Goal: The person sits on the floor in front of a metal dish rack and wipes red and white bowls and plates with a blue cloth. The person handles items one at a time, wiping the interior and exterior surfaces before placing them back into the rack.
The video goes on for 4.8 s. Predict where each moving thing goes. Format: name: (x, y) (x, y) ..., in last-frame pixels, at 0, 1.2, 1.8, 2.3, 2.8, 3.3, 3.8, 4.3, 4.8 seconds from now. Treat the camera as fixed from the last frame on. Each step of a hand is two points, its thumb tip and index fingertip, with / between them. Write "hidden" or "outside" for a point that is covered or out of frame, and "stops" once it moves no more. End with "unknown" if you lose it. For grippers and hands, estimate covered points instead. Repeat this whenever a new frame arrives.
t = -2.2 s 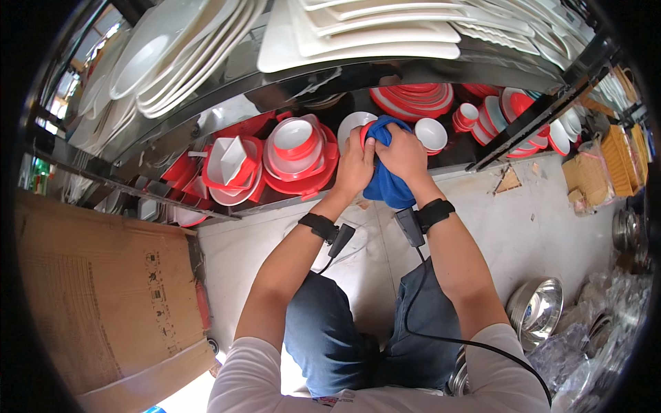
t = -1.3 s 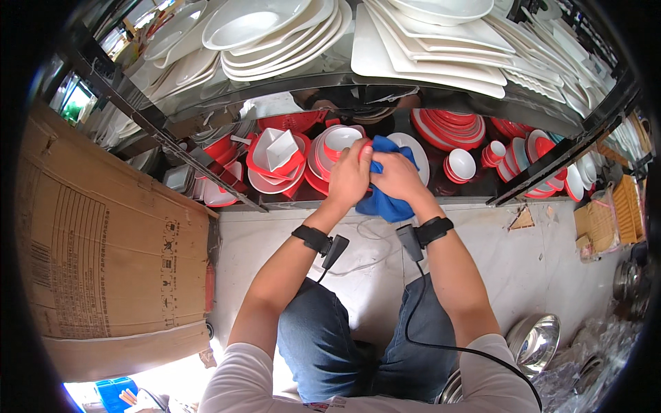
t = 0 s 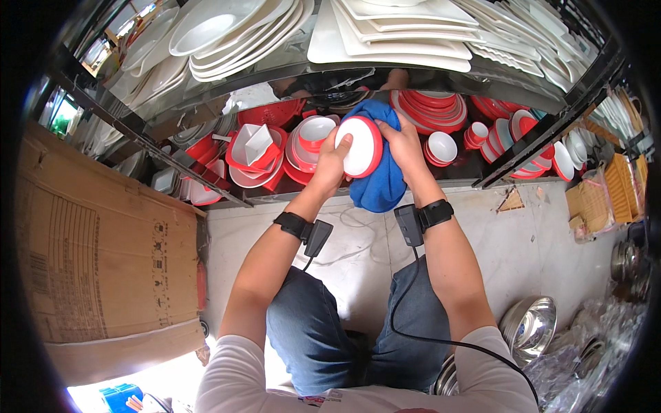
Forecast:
blue cloth: (382, 170) (380, 110) (411, 161) (397, 172) (402, 175) (403, 170) (413, 161) (418, 163) (433, 164)
small red and white bowl: (358, 147) (344, 126) (322, 122) (308, 122) (316, 127) stops
left hand: (348, 130)/(352, 126) (342, 128)/(336, 119) (304, 121)/(301, 125) (299, 130)/(299, 132) (305, 129)/(301, 129) (315, 132)/(288, 132) (356, 139)/(352, 129) (374, 175)/(371, 180) (373, 168)/(372, 163)
right hand: (377, 120)/(376, 113) (368, 137)/(361, 127) (420, 136)/(423, 119) (400, 144)/(402, 127) (403, 149)/(404, 133) (407, 145)/(411, 128) (424, 139)/(432, 123) (430, 137)/(440, 123) (447, 139)/(457, 127)

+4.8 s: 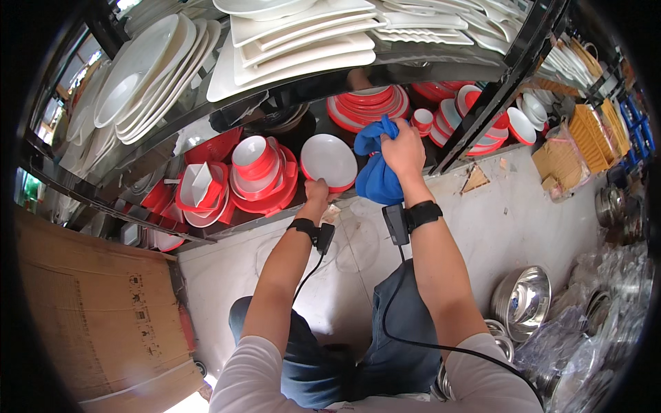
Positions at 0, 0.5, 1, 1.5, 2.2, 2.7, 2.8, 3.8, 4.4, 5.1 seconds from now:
blue cloth: (375, 165) (361, 162) (319, 185) (365, 169) (338, 151) (345, 153) (342, 153) (341, 148) (365, 150) (351, 141)
red and white oval dish: (328, 163) (334, 158) (338, 152) (350, 139) (338, 139) (342, 141) (342, 141) (338, 136) (281, 151) (239, 169)
left hand: (323, 180)/(322, 175) (322, 170)/(320, 155) (310, 147)/(309, 134) (345, 157)/(341, 128) (313, 155)/(321, 110) (322, 152)/(326, 112) (321, 151)/(326, 112) (316, 150)/(322, 113) (240, 142)/(260, 111) (213, 156)/(233, 122)
right hand: (384, 136)/(393, 120) (365, 129)/(375, 113) (316, 144)/(327, 136) (378, 127)/(394, 117) (315, 151)/(347, 124) (323, 141)/(357, 119) (316, 145)/(351, 122) (319, 148)/(344, 124) (352, 148)/(397, 123) (342, 138)/(375, 103)

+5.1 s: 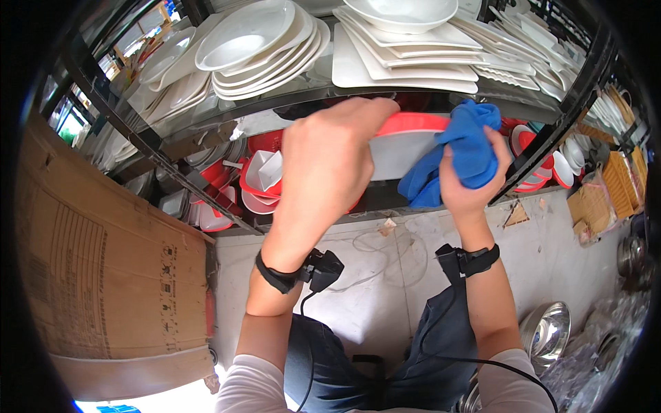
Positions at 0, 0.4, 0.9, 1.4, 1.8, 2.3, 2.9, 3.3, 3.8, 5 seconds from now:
blue cloth: (460, 153) (421, 189) (419, 203) (422, 192) (416, 192) (420, 177) (452, 150) (465, 154) (423, 177) (410, 193)
red and white oval dish: (408, 145) (419, 103) (473, 110) (482, 127) (464, 127) (438, 133) (417, 151) (421, 141) (414, 106) (417, 108)
left hand: (356, 131)/(389, 106) (325, 103)/(355, 63) (384, 118)/(420, 76) (397, 141)/(425, 100) (411, 137)/(436, 91) (382, 145)/(434, 94) (370, 155)/(413, 117) (376, 139)/(415, 96) (375, 96)/(368, 60) (365, 104)/(374, 63)
right hand: (449, 149)/(486, 126) (458, 140)/(442, 129) (433, 138)/(398, 136) (450, 136)/(443, 125) (435, 142)/(444, 128) (445, 136)/(465, 125) (437, 160)/(466, 132) (456, 137)/(491, 121) (438, 141)/(453, 130) (426, 151)/(428, 136)

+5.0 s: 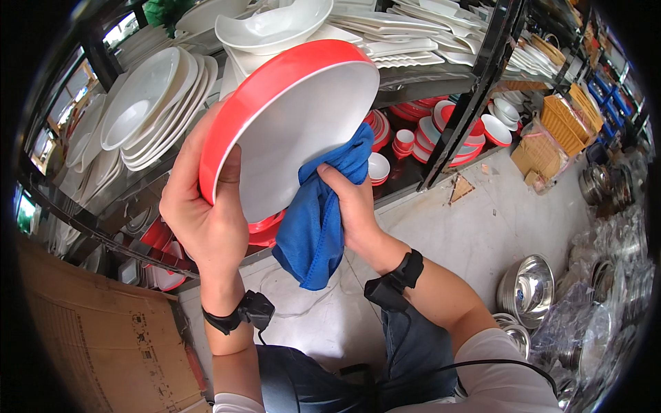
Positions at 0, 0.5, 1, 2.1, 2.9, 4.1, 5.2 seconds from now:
blue cloth: (318, 212) (340, 196) (406, 211) (365, 223) (353, 233) (344, 233) (366, 233)
red and white oval dish: (291, 129) (300, 142) (385, 147) (331, 203) (318, 202) (305, 194) (325, 188)
left hand: (225, 152)/(219, 109) (227, 167)/(243, 108) (357, 171)/(357, 129) (320, 209)/(320, 208) (304, 216)/(300, 215) (305, 216)/(292, 210) (327, 214)/(329, 210)
right hand: (320, 166)/(323, 148) (333, 155)/(341, 135) (394, 178)/(389, 161) (366, 203)/(375, 200) (346, 215)/(352, 211) (344, 221)/(349, 207) (358, 221)/(362, 208)

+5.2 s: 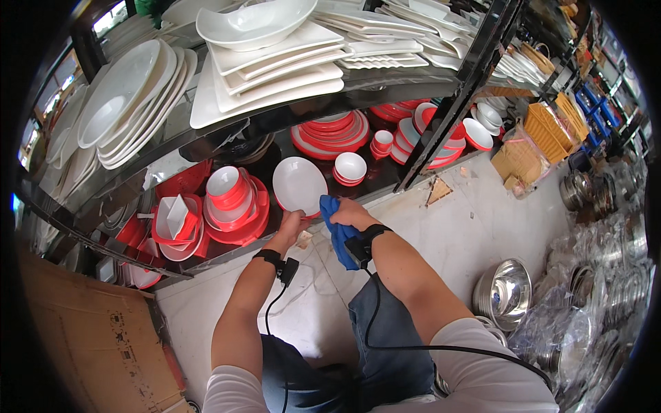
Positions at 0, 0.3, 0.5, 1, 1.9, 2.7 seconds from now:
blue cloth: (340, 233) (339, 230) (334, 223) (325, 207) (353, 262) (340, 254)
left hand: (301, 213)/(303, 208) (300, 211)/(298, 212) (298, 202)/(292, 202) (314, 187)/(316, 184) (342, 228)/(341, 221) (325, 229)/(326, 219)
right hand: (332, 222)/(336, 208) (333, 215)/(338, 201) (329, 209)/(339, 192) (322, 177)/(331, 175) (368, 220)/(351, 223) (349, 220)/(338, 218)

